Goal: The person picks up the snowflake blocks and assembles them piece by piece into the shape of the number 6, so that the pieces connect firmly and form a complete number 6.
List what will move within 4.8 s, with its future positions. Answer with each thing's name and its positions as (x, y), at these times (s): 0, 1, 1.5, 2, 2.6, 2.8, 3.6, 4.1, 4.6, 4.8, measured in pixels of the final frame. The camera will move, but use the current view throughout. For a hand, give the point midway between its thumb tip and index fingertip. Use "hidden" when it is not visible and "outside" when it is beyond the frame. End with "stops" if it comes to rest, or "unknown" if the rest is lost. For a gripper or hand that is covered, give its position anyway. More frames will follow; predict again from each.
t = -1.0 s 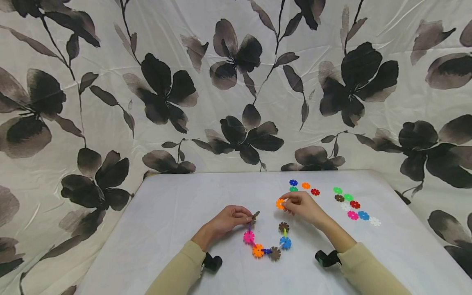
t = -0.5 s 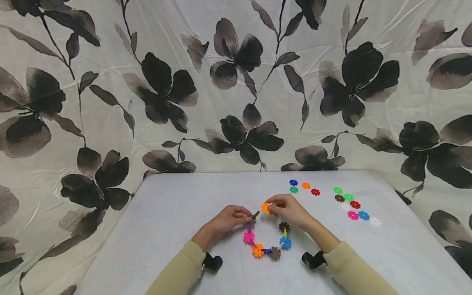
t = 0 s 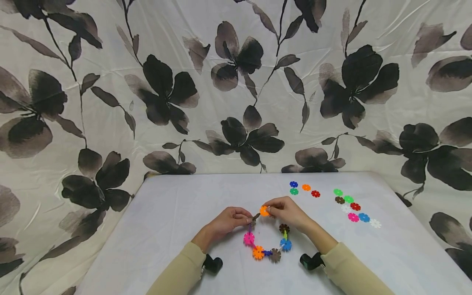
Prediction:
orange snowflake block: (265, 211) (262, 215) (261, 214) (262, 214) (261, 214) (262, 214) (261, 214) (254, 215) (249, 216) (248, 217)
pink snowflake block: (353, 218) (353, 218) (353, 218) (353, 218) hidden hidden (352, 215) (352, 216) (309, 211) (293, 211)
left hand: (245, 218) (244, 220) (245, 219) (245, 219) (245, 218) (245, 218) (245, 218) (239, 221) (234, 224) (234, 224)
right hand: (258, 207) (254, 210) (254, 209) (270, 206) (307, 206) (320, 206) (343, 215) (340, 219) (300, 213) (286, 213)

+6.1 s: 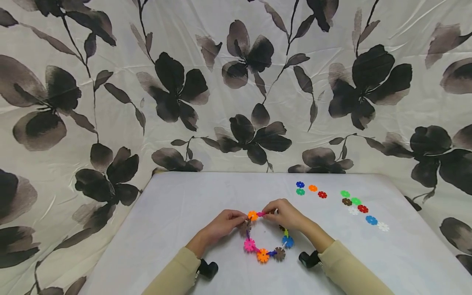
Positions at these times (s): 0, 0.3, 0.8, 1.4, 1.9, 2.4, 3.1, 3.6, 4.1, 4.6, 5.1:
teal green snowflake block: (300, 192) (300, 192) (300, 192) (300, 192) (300, 192) (300, 192) (300, 192) (301, 192) (302, 193) (296, 198) (280, 207)
right hand: (256, 215) (254, 216) (254, 216) (252, 215) (255, 211) (276, 210) (294, 195) (293, 192) (295, 193) (288, 197) (272, 204)

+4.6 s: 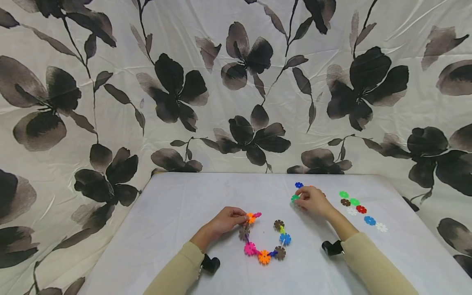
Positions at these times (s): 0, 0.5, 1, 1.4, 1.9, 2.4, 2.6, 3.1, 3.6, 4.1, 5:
orange snowflake block: (251, 219) (251, 219) (251, 219) (251, 218) (251, 217) (251, 218) (251, 217) (250, 217) (248, 220) (242, 225) (240, 228)
pink snowflake block: (257, 215) (257, 215) (257, 215) (257, 215) (257, 214) (257, 214) (257, 214) (256, 214) (253, 215) (246, 219) (245, 221)
teal green snowflake block: (295, 198) (279, 207) (267, 211) (265, 211) (264, 210) (264, 210) (264, 210) (262, 211) (258, 211) (252, 214) (251, 216)
right hand: (287, 198) (271, 204) (260, 209) (259, 208) (258, 207) (259, 206) (259, 206) (257, 208) (253, 207) (246, 208) (293, 197)

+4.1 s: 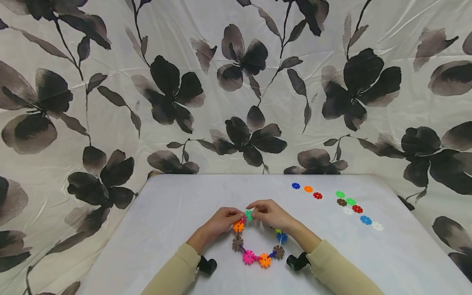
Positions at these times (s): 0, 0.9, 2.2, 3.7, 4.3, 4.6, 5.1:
red snowflake block: (318, 195) hidden (317, 196) (273, 211) (260, 217) (257, 219) (254, 220)
right hand: (243, 210) (290, 197) (311, 197) (268, 213) (255, 219) (252, 220) (248, 222)

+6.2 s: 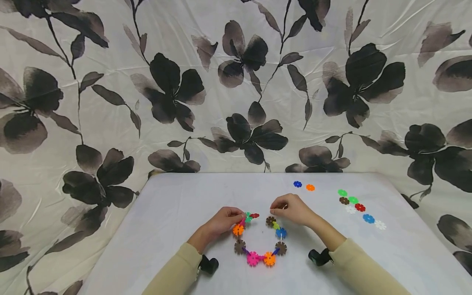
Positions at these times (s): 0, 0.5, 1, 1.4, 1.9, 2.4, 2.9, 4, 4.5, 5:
orange snowflake block: (310, 188) (310, 188) (310, 187) (313, 188) (307, 192) (294, 199) (279, 208) (263, 212) stops
right hand: (263, 210) (298, 187) (303, 187) (306, 190) (300, 194) (285, 198) (272, 205) (257, 209) stops

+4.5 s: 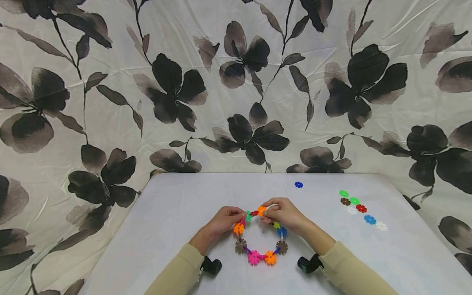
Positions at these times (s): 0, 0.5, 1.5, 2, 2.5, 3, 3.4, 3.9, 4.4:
orange snowflake block: (239, 229) (238, 228) (235, 241) (235, 242) (237, 241) (237, 238) stops
pink snowflake block: (243, 221) (243, 221) (238, 233) (237, 234) (238, 233) (238, 230) (240, 230) (240, 229) hidden
teal green snowflake block: (249, 216) (248, 216) (241, 227) (241, 228) (241, 226) (240, 224) (244, 225) hidden hidden
red snowflake block: (254, 213) (254, 213) (246, 220) (246, 222) (246, 220) stops
orange snowflake block: (262, 211) (261, 212) (252, 217) (252, 219) (251, 217) (250, 214) (255, 217) stops
right hand: (255, 209) (255, 209) (253, 208) (290, 199) (322, 195) (335, 197) (326, 197) (283, 206) (257, 215)

